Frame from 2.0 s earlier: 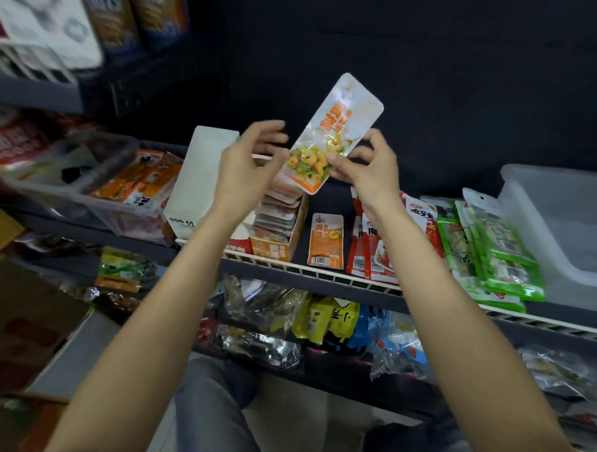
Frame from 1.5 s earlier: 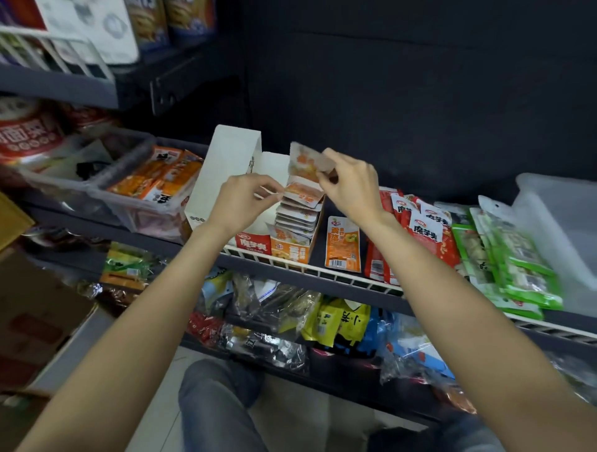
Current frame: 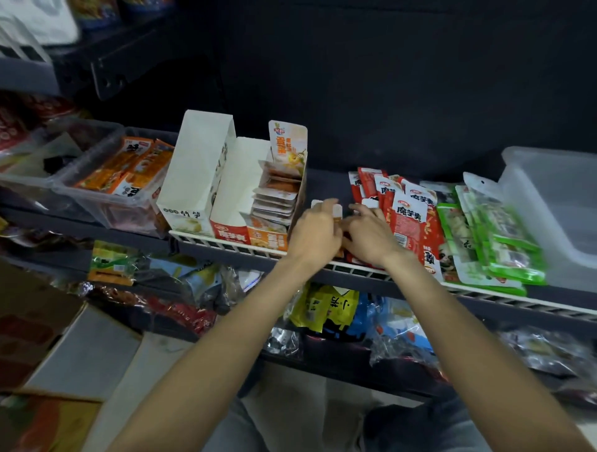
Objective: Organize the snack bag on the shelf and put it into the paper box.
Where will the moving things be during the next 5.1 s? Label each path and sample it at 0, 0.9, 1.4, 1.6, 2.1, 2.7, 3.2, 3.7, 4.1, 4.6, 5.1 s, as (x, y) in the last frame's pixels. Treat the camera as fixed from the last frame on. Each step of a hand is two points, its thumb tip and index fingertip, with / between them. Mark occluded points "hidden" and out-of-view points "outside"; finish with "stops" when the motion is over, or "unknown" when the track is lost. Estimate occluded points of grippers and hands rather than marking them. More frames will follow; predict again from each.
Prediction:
orange and white snack packet: (334, 219) (366, 126) (280, 125) (282, 145) (283, 154) stops
red and white snack packet: (407, 224) hidden hidden hidden hidden hidden (383, 221) (353, 217) (356, 214) (362, 180) (145, 216)
red and white snack packet: hidden hidden hidden hidden hidden hidden hidden (387, 228) (398, 224) (431, 199) (251, 164)
left hand: (334, 223)/(336, 196) (293, 170)/(300, 148) (269, 165)/(270, 163) (265, 165)/(266, 165) (263, 157)/(266, 160) (369, 202)/(377, 181) (385, 233)/(373, 207) (352, 221)/(330, 189) (355, 221)/(338, 189) (353, 194)/(349, 170) (185, 203)/(170, 196)
right hand: (338, 232)/(333, 230) (374, 126)/(378, 117) (289, 125)/(295, 128) (292, 147)/(292, 142) (301, 145)/(302, 144) (391, 221)/(385, 210) (384, 242)/(391, 217) (371, 242)/(400, 203) (393, 236)/(419, 212) (434, 206)/(445, 189) (263, 148)/(267, 131)

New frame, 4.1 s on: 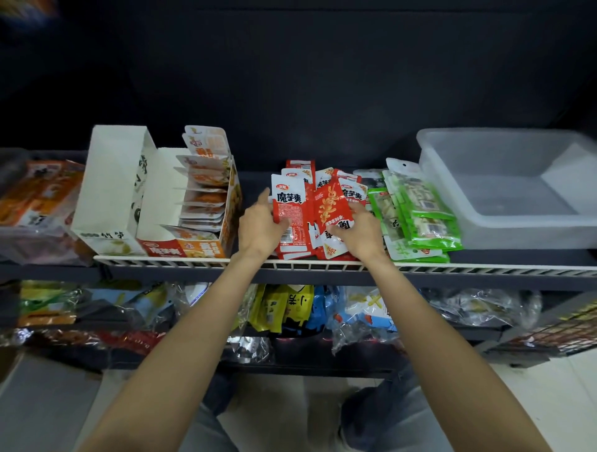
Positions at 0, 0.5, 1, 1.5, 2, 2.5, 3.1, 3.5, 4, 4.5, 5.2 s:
red and white snack packet: (289, 210) (274, 176) (48, 243) (37, 249) (123, 184) (141, 225) hidden hidden hidden hidden hidden
red and white snack packet: (331, 214) (348, 186) (159, 174) (136, 229) (135, 233) hidden hidden hidden hidden hidden hidden
red and white snack packet: hidden hidden hidden hidden hidden hidden hidden (288, 241) (285, 224) (275, 208) (222, 165)
red and white snack packet: hidden hidden hidden hidden (258, 213) (258, 213) (282, 214) (294, 214) (349, 199) (335, 226) (325, 197)
left hand: (290, 217)/(270, 188) (269, 190)/(262, 167) (82, 224)/(78, 219) (28, 228)/(69, 234) (126, 187)/(129, 181) (127, 218)/(149, 215) (285, 224)/(294, 197) (300, 240)/(273, 217) (294, 216)/(276, 215) (276, 208)/(266, 190) (229, 158)/(226, 125)
right hand: (327, 226)/(349, 200) (351, 192)/(360, 175) (167, 156)/(172, 138) (130, 221)/(136, 215) (138, 216)/(151, 213) (149, 202)/(149, 204) (294, 228)/(303, 203) (295, 210)/(319, 192) (343, 215)/(356, 184) (348, 231)/(353, 204) (342, 195)/(346, 184)

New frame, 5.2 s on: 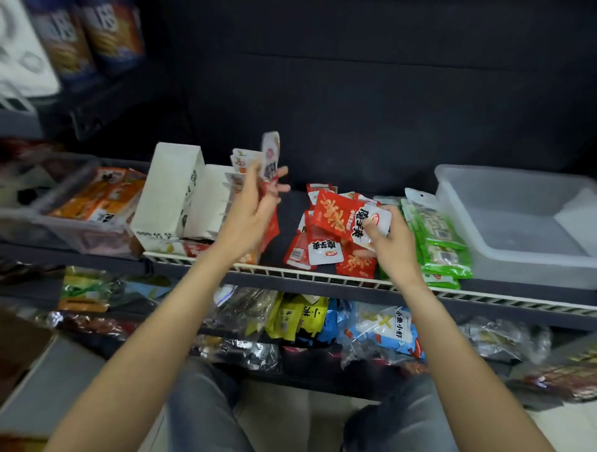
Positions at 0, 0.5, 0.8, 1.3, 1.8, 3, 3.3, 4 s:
red and white snack packet: (269, 186) (185, 179) (193, 218) (192, 236) hidden hidden hidden hidden
red and white snack packet: (351, 219) (272, 190) (253, 183) (188, 196) (188, 221) hidden hidden hidden
red and white snack packet: (323, 207) (323, 207) (323, 207) (323, 207) (323, 207) (316, 229) (315, 212) (181, 180)
red and white snack packet: (368, 224) (368, 224) (368, 224) (368, 224) (368, 224) (347, 231) (348, 228) (304, 178)
left hand: (276, 181)/(275, 155) (184, 181)/(185, 167) (193, 219)/(195, 212) (188, 230)/(196, 227) (176, 224)/(183, 221) (324, 239)/(309, 214) (313, 228)/(306, 211) (179, 190)/(171, 177)
right hand: (364, 219)/(368, 209) (297, 187)/(302, 176) (279, 181)/(284, 171) (195, 174)/(191, 166) (182, 202)/(184, 209) (344, 245)/(349, 228) (349, 231)/(355, 221) (311, 187)/(310, 185)

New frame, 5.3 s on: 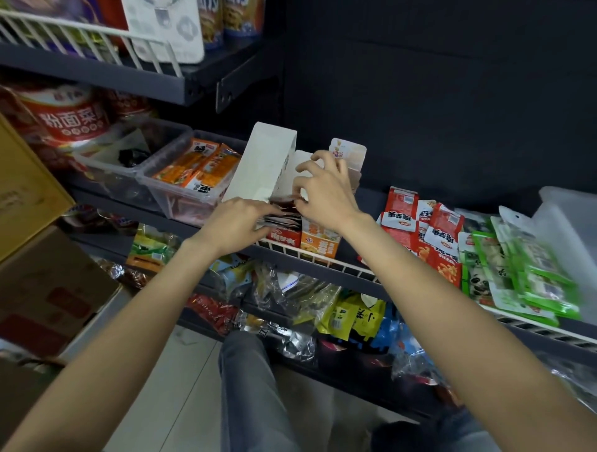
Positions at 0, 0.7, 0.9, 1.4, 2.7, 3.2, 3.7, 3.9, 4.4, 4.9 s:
red and white snack packet: (409, 253) (409, 253) (402, 249) (390, 256) (408, 207) (306, 168) (285, 205) (290, 208) hidden hidden
red and white snack packet: (400, 209) (400, 209) (400, 209) (402, 217) (480, 233) (425, 179) (366, 148) (321, 140) (276, 176) (287, 205)
left hand: (271, 225)/(281, 207) (412, 241)/(419, 228) (415, 254)/(383, 222) (388, 249)/(394, 234) (401, 205)/(394, 204) (287, 148)/(286, 147) (279, 199)/(284, 198) (279, 203)/(284, 197) (273, 209)/(278, 201) (273, 207)/(274, 200)
right hand: (298, 195)/(297, 192) (430, 248)/(422, 240) (433, 236)/(427, 222) (426, 226)/(400, 213) (495, 226)/(489, 236) (442, 172)/(433, 178) (384, 145)/(386, 146) (333, 140)/(335, 135) (285, 167)/(285, 165) (290, 196)/(297, 199)

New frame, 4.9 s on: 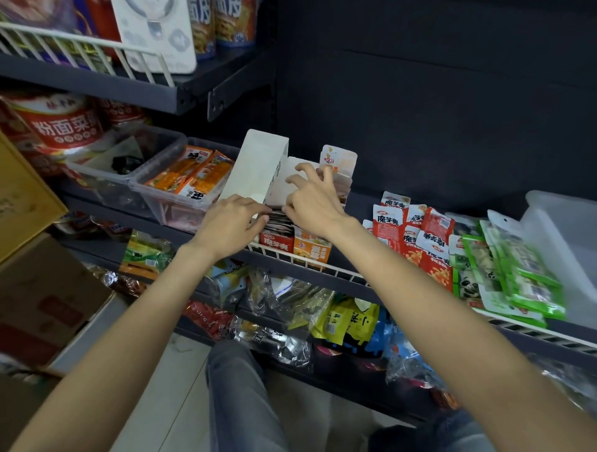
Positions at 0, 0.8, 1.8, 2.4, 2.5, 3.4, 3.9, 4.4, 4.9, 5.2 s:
red and white snack packet: (387, 225) (389, 225) (369, 234) (389, 208) (379, 188) (279, 203) (280, 206) hidden hidden hidden
red and white snack packet: hidden (418, 242) (422, 257) (459, 219) (454, 214) (366, 146) (285, 176) hidden hidden hidden
red and white snack packet: hidden hidden hidden (449, 273) (449, 273) hidden hidden hidden (434, 263) (421, 249)
left hand: (265, 213)/(267, 206) (401, 247)/(393, 223) (394, 247)/(371, 215) (388, 196)/(391, 185) (379, 179)/(381, 170) (272, 199)/(275, 197) (271, 205)/(280, 198) (292, 189)/(296, 188) (394, 258)/(374, 229) (387, 255)/(355, 228)
right hand: (282, 202)/(290, 205) (410, 244)/(425, 228) (446, 264)/(409, 244) (469, 221)/(473, 211) (464, 215)/(468, 207) (388, 151)/(395, 145) (295, 163)/(298, 161) (360, 186)/(352, 179) (416, 267)/(426, 256) (403, 267)/(407, 244)

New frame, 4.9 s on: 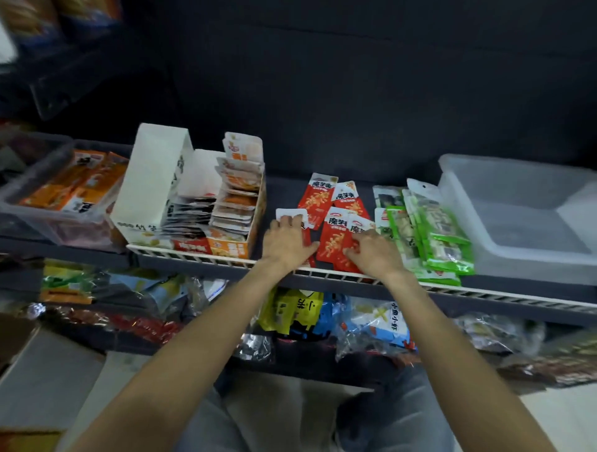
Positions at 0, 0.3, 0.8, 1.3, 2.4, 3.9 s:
red and white snack packet: (294, 233) (293, 234) (299, 230) (297, 207) (192, 202) hidden
red and white snack packet: (354, 240) (342, 229) (355, 232) (354, 213) (169, 115) hidden
left hand: (319, 241)/(299, 215) (315, 239)/(282, 216) (304, 244)/(300, 219) (297, 199)/(292, 177) (185, 197)/(195, 189) (328, 222)/(325, 197)
right hand: (342, 246)/(353, 234) (331, 248)/(334, 224) (349, 232)/(357, 222) (358, 204)/(363, 210) (207, 112)/(204, 105) (332, 223)/(339, 204)

